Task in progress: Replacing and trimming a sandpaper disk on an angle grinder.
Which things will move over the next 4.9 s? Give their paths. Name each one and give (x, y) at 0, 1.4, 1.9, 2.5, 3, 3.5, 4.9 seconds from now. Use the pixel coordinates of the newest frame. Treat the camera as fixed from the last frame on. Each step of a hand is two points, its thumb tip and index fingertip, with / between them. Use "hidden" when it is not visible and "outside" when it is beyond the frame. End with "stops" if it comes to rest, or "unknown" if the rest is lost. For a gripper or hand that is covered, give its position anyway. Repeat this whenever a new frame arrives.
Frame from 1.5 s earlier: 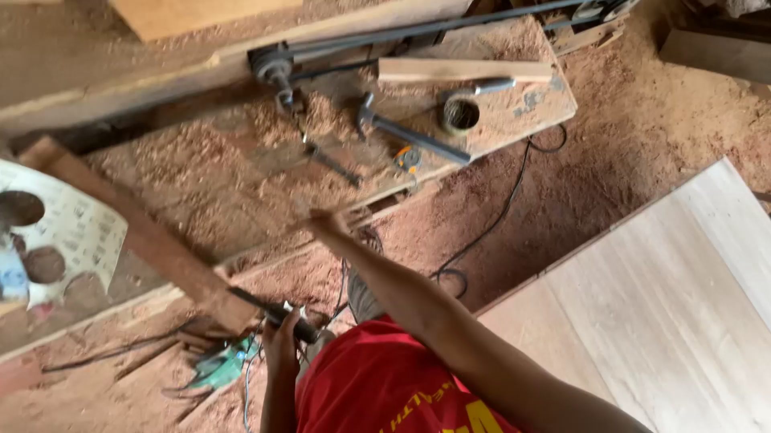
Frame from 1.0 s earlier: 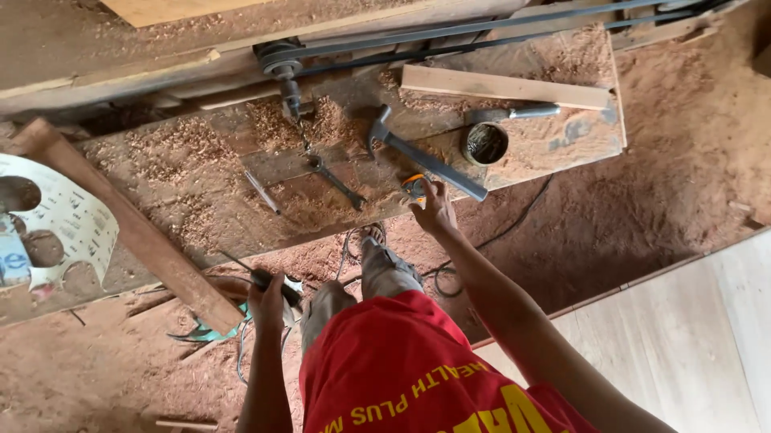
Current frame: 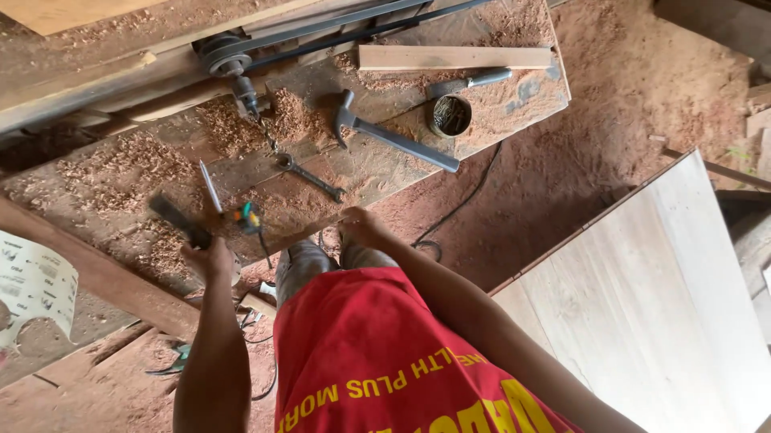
dark-handled chisel: (181, 221) (221, 208) (221, 208) (221, 208) (221, 208) (221, 208) (207, 186)
claw hammer: (390, 138) (457, 153) (538, 213) (475, 217) (497, 178) (437, 187) (455, 198)
light wooden strip: (455, 58) (455, 58) (455, 58) (434, 34) (463, 50) (471, 88) (471, 88)
round sandpaper disk: hidden (339, 130) (341, 122) (320, 121) (361, 183) (364, 144) (435, 146)
left hand: (221, 237)/(196, 240) (330, 111)/(317, 92) (337, 113)/(323, 84) (329, 103)/(312, 85) (351, 154)/(327, 150) (336, 128)/(338, 137) (239, 197)/(207, 174)
right hand: (340, 227)/(340, 214) (466, 205)/(466, 194) (515, 240)/(515, 244) (469, 245)/(470, 249) (482, 207)/(486, 212) (438, 211)/(439, 216) (448, 220)/(448, 224)

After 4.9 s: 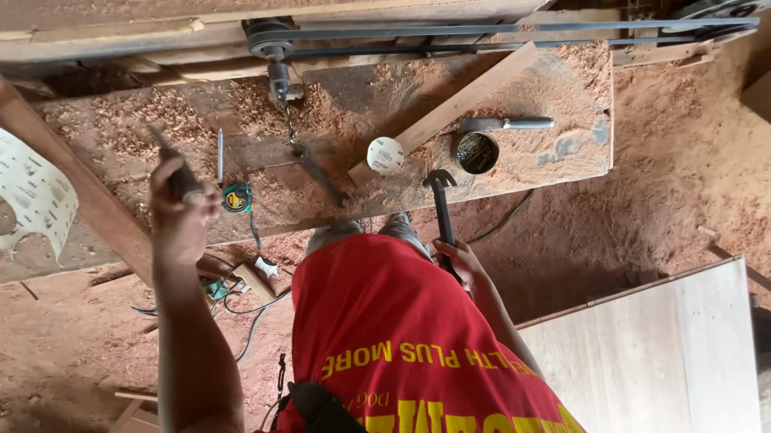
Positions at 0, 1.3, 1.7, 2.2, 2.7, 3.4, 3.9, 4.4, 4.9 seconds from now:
dark-handled chisel: (176, 171) (365, 127) (357, 127) (349, 131) (358, 132) (360, 128) (361, 147) (369, 129) (366, 132)
claw hammer: (445, 219) (427, 220) (425, 218) (423, 218) (420, 219) (420, 216) (421, 213) (424, 206) (426, 204)
left hand: (207, 185)/(183, 159) (378, 141)/(367, 119) (366, 138)/(360, 119) (358, 142)/(354, 126) (367, 145)/(362, 128) (368, 141)/(363, 123) (368, 158)/(364, 143) (372, 145)/(372, 127) (371, 146)/(368, 130)
right hand: (436, 241)/(437, 245) (422, 246)/(419, 246) (420, 245)/(418, 244) (419, 243)/(416, 243) (417, 244)/(414, 244) (416, 241)/(414, 242) (418, 237)/(420, 234) (417, 219)/(419, 220) (420, 217)/(421, 217)

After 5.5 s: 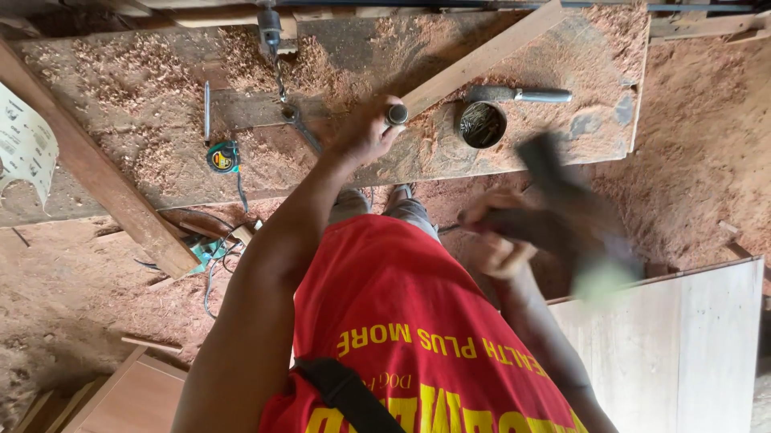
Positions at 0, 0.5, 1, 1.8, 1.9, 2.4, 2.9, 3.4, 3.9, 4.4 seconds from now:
dark-handled chisel: (396, 115) (387, 106) (382, 98) (380, 91) (368, 79) (377, 85) (382, 81) (377, 78) (380, 94) (393, 111)
claw hammer: (548, 223) (482, 173) (464, 182) (419, 159) (420, 161) (422, 160) (421, 156) (418, 154) (434, 151) (438, 159)
left hand: (401, 126)/(401, 116) (395, 118)/(393, 106) (391, 110)/(393, 97) (378, 110)/(392, 96) (371, 100)/(381, 82) (387, 102)/(385, 88) (388, 98)/(388, 83) (384, 98)/(384, 81) (385, 108)/(384, 93) (397, 123)/(397, 102)
right hand: (493, 237)/(483, 200) (464, 200)/(467, 181) (460, 190)/(459, 197) (419, 175)/(425, 177) (419, 176)/(426, 178) (421, 172)/(428, 178) (419, 171)/(426, 177) (418, 169)/(424, 176) (433, 162)/(431, 174) (450, 196)/(447, 193)

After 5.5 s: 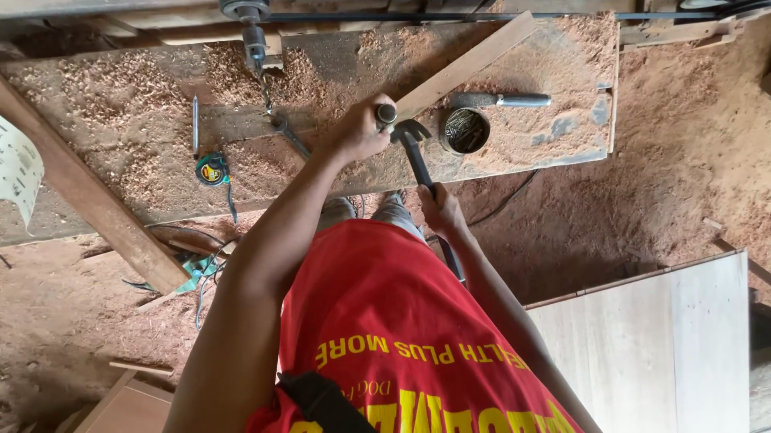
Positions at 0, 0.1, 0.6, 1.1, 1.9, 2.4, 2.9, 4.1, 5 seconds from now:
dark-handled chisel: (385, 115) (388, 116) (381, 98) (377, 96) (388, 90) (378, 91) (386, 84) (385, 115) (366, 103)
claw hammer: (422, 176) (416, 175) (418, 165) (417, 165) (419, 164) (418, 161) (418, 160) (603, 166) (450, 158)
left hand: (385, 132)/(390, 118) (385, 132)/(392, 117) (387, 116)/(387, 101) (385, 113)/(383, 96) (395, 108)/(394, 90) (387, 106)/(385, 88) (396, 102)/(391, 81) (391, 123)/(385, 106) (378, 120)/(376, 103)
right hand: (421, 185)/(426, 194) (416, 182)/(420, 192) (418, 179)/(423, 188) (416, 178)/(422, 186) (416, 179)/(422, 185) (418, 173)/(422, 182) (415, 173)/(420, 182) (510, 190)/(481, 197) (447, 178)/(448, 186)

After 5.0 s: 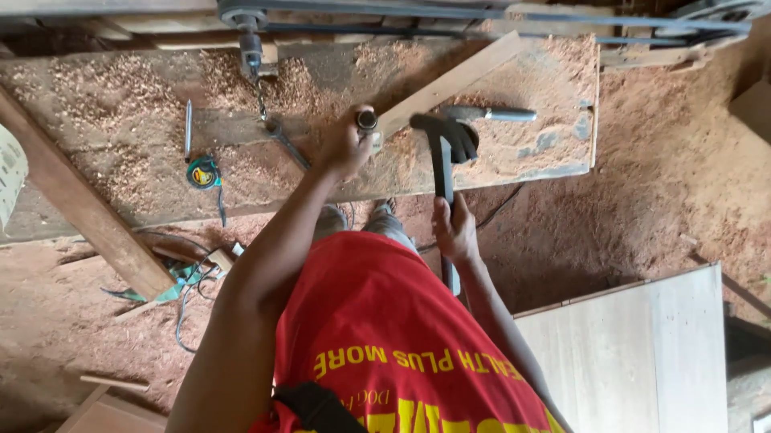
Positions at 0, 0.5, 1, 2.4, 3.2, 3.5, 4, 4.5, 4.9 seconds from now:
dark-handled chisel: (365, 121) (380, 129) (363, 111) (367, 126) (355, 132) (332, 126) (308, 127) (293, 132) (290, 176)
claw hammer: (443, 178) (412, 185) (415, 182) (422, 182) (440, 173) (441, 198) (429, 201) (429, 202) (443, 209)
left hand: (376, 138)/(375, 122) (380, 147)/(387, 129) (377, 123)/(369, 114) (382, 134)/(372, 125) (370, 140)/(361, 129) (351, 133)/(343, 124) (328, 129)/(318, 117) (318, 128)/(295, 113) (329, 186)/(346, 173)
right hand: (440, 197)/(440, 205) (410, 192)/(417, 199) (410, 190)/(417, 201) (422, 195)/(421, 206) (440, 189)/(439, 198) (441, 212)/(440, 224) (430, 216)/(433, 228) (429, 219)/(432, 233) (449, 222)/(454, 211)

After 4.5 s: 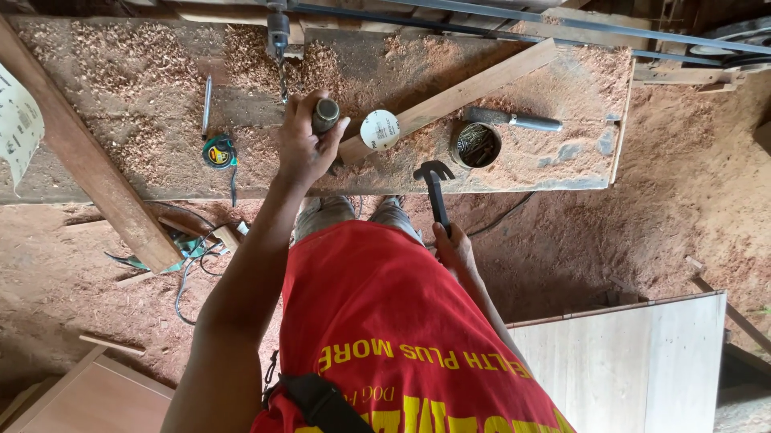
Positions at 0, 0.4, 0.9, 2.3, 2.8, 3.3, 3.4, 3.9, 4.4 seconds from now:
dark-handled chisel: (324, 117) (307, 161) (356, 154) (426, 161) (417, 171) (399, 179) (397, 178) (414, 195) (414, 195)
claw hammer: (440, 207) (452, 216) (446, 193) (428, 209) stops
round sandpaper disk: (379, 130) (379, 130) (379, 130) (367, 139) (336, 178) (208, 235) (205, 240) (322, 299) outside
left hand: (345, 117)/(325, 98) (343, 176)/(361, 165) (379, 192)/(396, 190) (362, 153)/(355, 135) (335, 185)/(335, 167) (212, 234)/(207, 226) (205, 235)/(202, 231) (306, 283)/(308, 277) (431, 364)/(436, 327)
right hand: (437, 223)/(438, 238) (455, 229)/(461, 219) (420, 178)/(410, 174) (433, 203)/(453, 183) (428, 202)/(444, 185) (418, 195)/(416, 177) (414, 198)/(416, 176) (329, 283)/(331, 258) (472, 387)/(479, 389)

